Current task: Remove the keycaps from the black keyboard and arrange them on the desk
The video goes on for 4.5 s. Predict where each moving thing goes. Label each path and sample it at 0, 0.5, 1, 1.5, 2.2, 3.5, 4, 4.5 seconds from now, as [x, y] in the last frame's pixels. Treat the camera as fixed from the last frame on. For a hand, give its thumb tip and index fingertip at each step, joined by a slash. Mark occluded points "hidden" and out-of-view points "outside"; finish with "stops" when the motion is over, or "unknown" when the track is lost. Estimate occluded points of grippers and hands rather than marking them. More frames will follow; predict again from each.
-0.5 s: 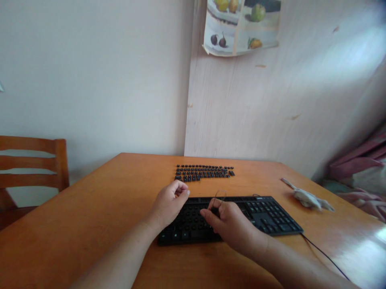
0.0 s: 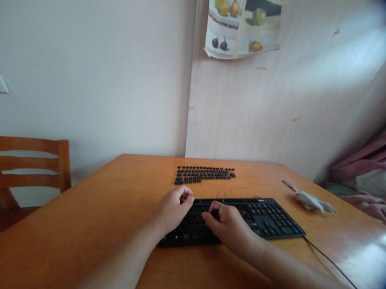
wire keycap puller with black handle: [216, 213] [226, 205] [225, 205] [226, 214] [227, 216] [216, 183] [207, 179] [208, 180]
black keycap: hidden hidden [205, 202] [201, 199] [201, 201] [209, 184] [205, 181] [205, 182]
left hand: [193, 197]/[193, 198] [196, 201]/[196, 200] [206, 207]/[204, 201] [204, 203]/[202, 202] [201, 200]/[201, 201] [188, 187]/[188, 186] [184, 183]/[183, 184] [184, 184]/[184, 185]
right hand: [206, 214]/[212, 222] [215, 198]/[219, 210] [214, 204]/[209, 207] [212, 213]/[203, 206] [211, 215]/[203, 211] [211, 186]/[210, 189] [206, 182]/[206, 182] [205, 182]/[206, 184]

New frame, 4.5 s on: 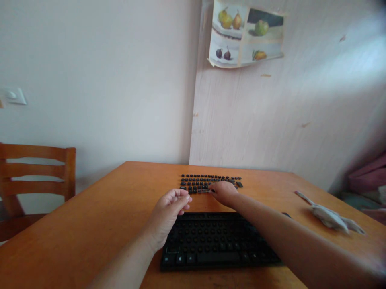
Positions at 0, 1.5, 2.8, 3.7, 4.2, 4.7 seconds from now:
wire keycap puller with black handle: [213, 190] [212, 186] [241, 222] [226, 230] [231, 228] [248, 211]
left hand: [189, 196]/[189, 197] [190, 196]/[189, 198] [193, 171]/[189, 173] [218, 201]/[215, 204] [217, 205]/[216, 208] [222, 203]/[223, 206]
right hand: [211, 192]/[212, 194] [209, 188]/[211, 188] [233, 229]/[231, 235] [219, 235]/[221, 242] [220, 230]/[224, 238] [236, 209]/[238, 217]

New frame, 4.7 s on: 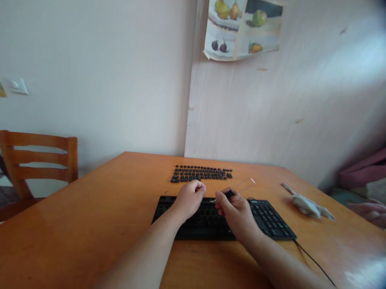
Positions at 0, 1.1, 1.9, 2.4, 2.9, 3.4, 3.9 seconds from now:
wire keycap puller with black handle: [228, 195] [237, 194] [225, 200] [220, 177] [210, 177] stops
black keycap: hidden [209, 192] [212, 195] [211, 180] [205, 180] stops
left hand: [207, 189]/[208, 192] [210, 190]/[209, 189] [209, 186]/[208, 184] [188, 183]/[189, 184] [187, 186]/[189, 188] [189, 186]/[190, 189] [190, 185]/[190, 189]
right hand: [217, 193]/[219, 201] [228, 191]/[225, 196] [216, 200]/[211, 197] [214, 183]/[213, 182] [208, 182]/[207, 182] stops

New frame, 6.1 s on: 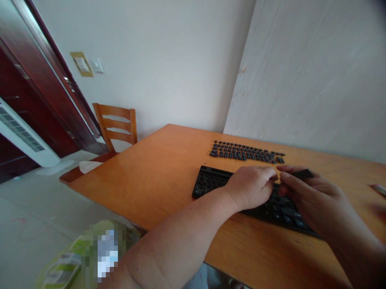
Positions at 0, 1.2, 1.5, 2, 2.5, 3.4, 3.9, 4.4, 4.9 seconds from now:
wire keycap puller with black handle: hidden [295, 176] [285, 182] [269, 189] [268, 194] [262, 193] [260, 194] [261, 189] [261, 191]
left hand: [272, 180]/[276, 184] [268, 186]/[267, 190] [256, 180]/[257, 183] [248, 176]/[251, 179] [248, 177]/[251, 180] [248, 180]/[250, 183] [248, 180]/[250, 183] [249, 180]/[250, 183] [284, 165]/[284, 171]

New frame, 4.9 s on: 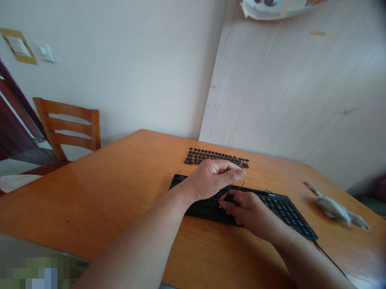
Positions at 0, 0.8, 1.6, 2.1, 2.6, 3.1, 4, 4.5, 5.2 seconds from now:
wire keycap puller with black handle: [229, 197] [232, 197] [238, 196] [245, 192] [256, 186] [257, 184] [242, 191] [239, 168] [226, 166]
black keycap: hidden hidden hidden hidden hidden [231, 184] [230, 183] [229, 168] [223, 167]
left hand: [244, 173]/[245, 178] [229, 159]/[230, 175] [227, 187]/[223, 189] [226, 190]/[223, 189] [240, 192]/[241, 192] [233, 190]/[235, 183] [217, 170]/[218, 166] [189, 149]/[189, 149] [181, 147]/[181, 148]
right hand: [222, 203]/[220, 207] [222, 199]/[224, 205] [224, 199]/[231, 206] [231, 192]/[238, 207] [238, 183]/[239, 191] [244, 180]/[242, 172] [234, 187]/[232, 182] [232, 171]/[230, 167] [224, 168]/[222, 166]

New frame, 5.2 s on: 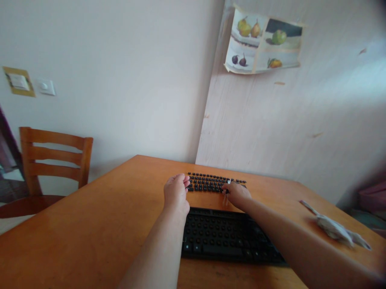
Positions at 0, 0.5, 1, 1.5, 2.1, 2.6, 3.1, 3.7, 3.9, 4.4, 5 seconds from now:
wire keycap puller with black handle: [227, 190] [227, 191] [227, 191] [250, 184] [260, 209] [250, 220] [245, 224] [245, 219] [245, 218] [258, 205] [257, 207]
left hand: [185, 176]/[184, 176] [185, 176]/[185, 177] [186, 176]/[187, 177] [186, 175]/[186, 176] [208, 182]/[206, 185] [221, 195]/[217, 197] [226, 202]/[223, 205] [231, 217]/[227, 212] [230, 222]/[228, 212] [231, 214]/[230, 208] [245, 218]/[242, 211]
right hand: [226, 192]/[223, 190] [225, 192]/[222, 189] [225, 192]/[222, 190] [238, 180]/[234, 182] [250, 208]/[250, 216] [241, 223]/[244, 231] [238, 227]/[243, 235] [237, 226]/[241, 232] [237, 227]/[241, 232] [247, 205]/[249, 213] [246, 202]/[245, 210]

